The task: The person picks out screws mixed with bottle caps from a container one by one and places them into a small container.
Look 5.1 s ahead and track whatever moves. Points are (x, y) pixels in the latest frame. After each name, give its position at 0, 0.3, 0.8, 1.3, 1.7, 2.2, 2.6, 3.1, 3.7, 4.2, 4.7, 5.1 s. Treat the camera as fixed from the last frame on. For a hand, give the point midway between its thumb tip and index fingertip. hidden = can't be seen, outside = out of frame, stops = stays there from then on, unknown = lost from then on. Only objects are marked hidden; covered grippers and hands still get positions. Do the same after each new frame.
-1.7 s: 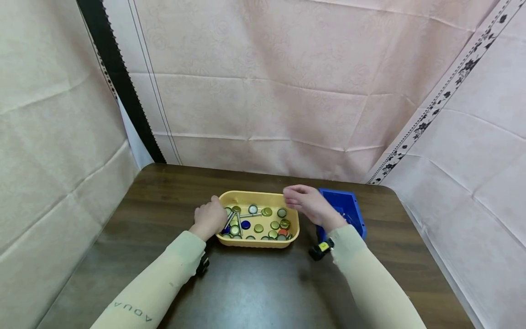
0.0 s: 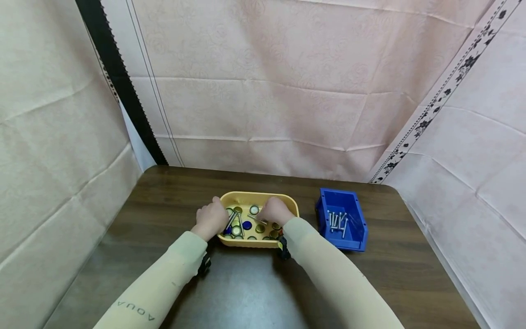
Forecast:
long silver screw: (256, 220) (255, 221) (257, 222) (258, 222) (257, 222) (257, 222) (257, 222) (257, 223) (260, 217) (269, 206) (286, 200) (305, 200)
right hand: (259, 218) (256, 220) (257, 221) (256, 220) (256, 220) (256, 221) (256, 222) (257, 222) (260, 217) (266, 206) (283, 200) (303, 199)

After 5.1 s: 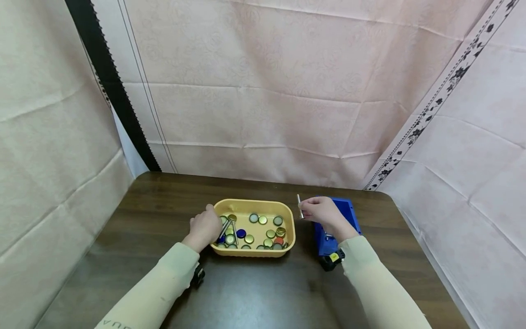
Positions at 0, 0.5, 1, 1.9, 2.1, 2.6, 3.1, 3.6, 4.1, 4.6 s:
long silver screw: (300, 207) (324, 212) (329, 215) hidden hidden hidden hidden hidden hidden hidden
right hand: (298, 206) (321, 211) (327, 215) (330, 213) (326, 209) (284, 200) (237, 218) (234, 226) (236, 228) (238, 229)

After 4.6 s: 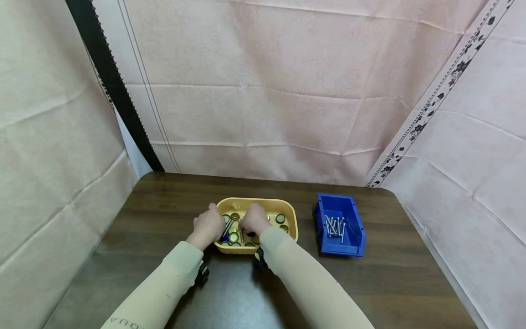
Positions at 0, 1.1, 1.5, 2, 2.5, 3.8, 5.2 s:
long silver screw: (241, 234) (247, 233) (247, 234) (246, 233) (246, 234) (285, 212) (336, 221)
right hand: (241, 227) (244, 228) (243, 228) (243, 228) (243, 229) (281, 207) (334, 216)

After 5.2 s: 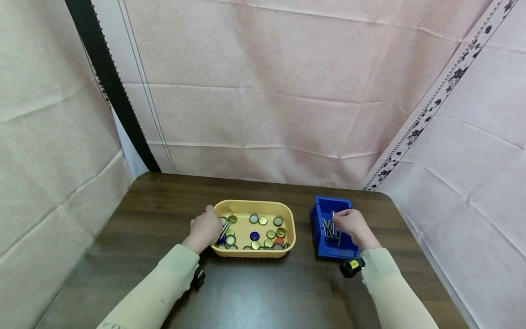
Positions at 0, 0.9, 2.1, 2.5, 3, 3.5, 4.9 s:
long silver screw: (226, 229) (226, 229) (226, 229) (225, 230) (225, 230) (229, 231) (247, 220)
right hand: (331, 219) (290, 202) (234, 228) (232, 228) (229, 228) (228, 226) (244, 220)

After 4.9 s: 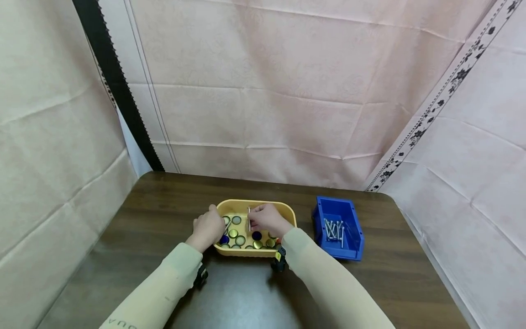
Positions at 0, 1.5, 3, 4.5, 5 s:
long silver screw: (249, 219) (319, 211) hidden hidden hidden
right hand: (247, 219) (316, 208) (329, 209) (227, 226) (228, 226)

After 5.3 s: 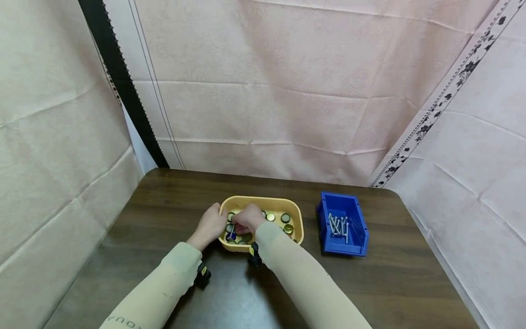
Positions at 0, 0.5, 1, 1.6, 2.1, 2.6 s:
long silver screw: (233, 229) (237, 229) (240, 228) (257, 221) (277, 215) (305, 209)
right hand: (232, 223) (235, 221) (238, 220) (255, 213) (274, 209) (302, 202)

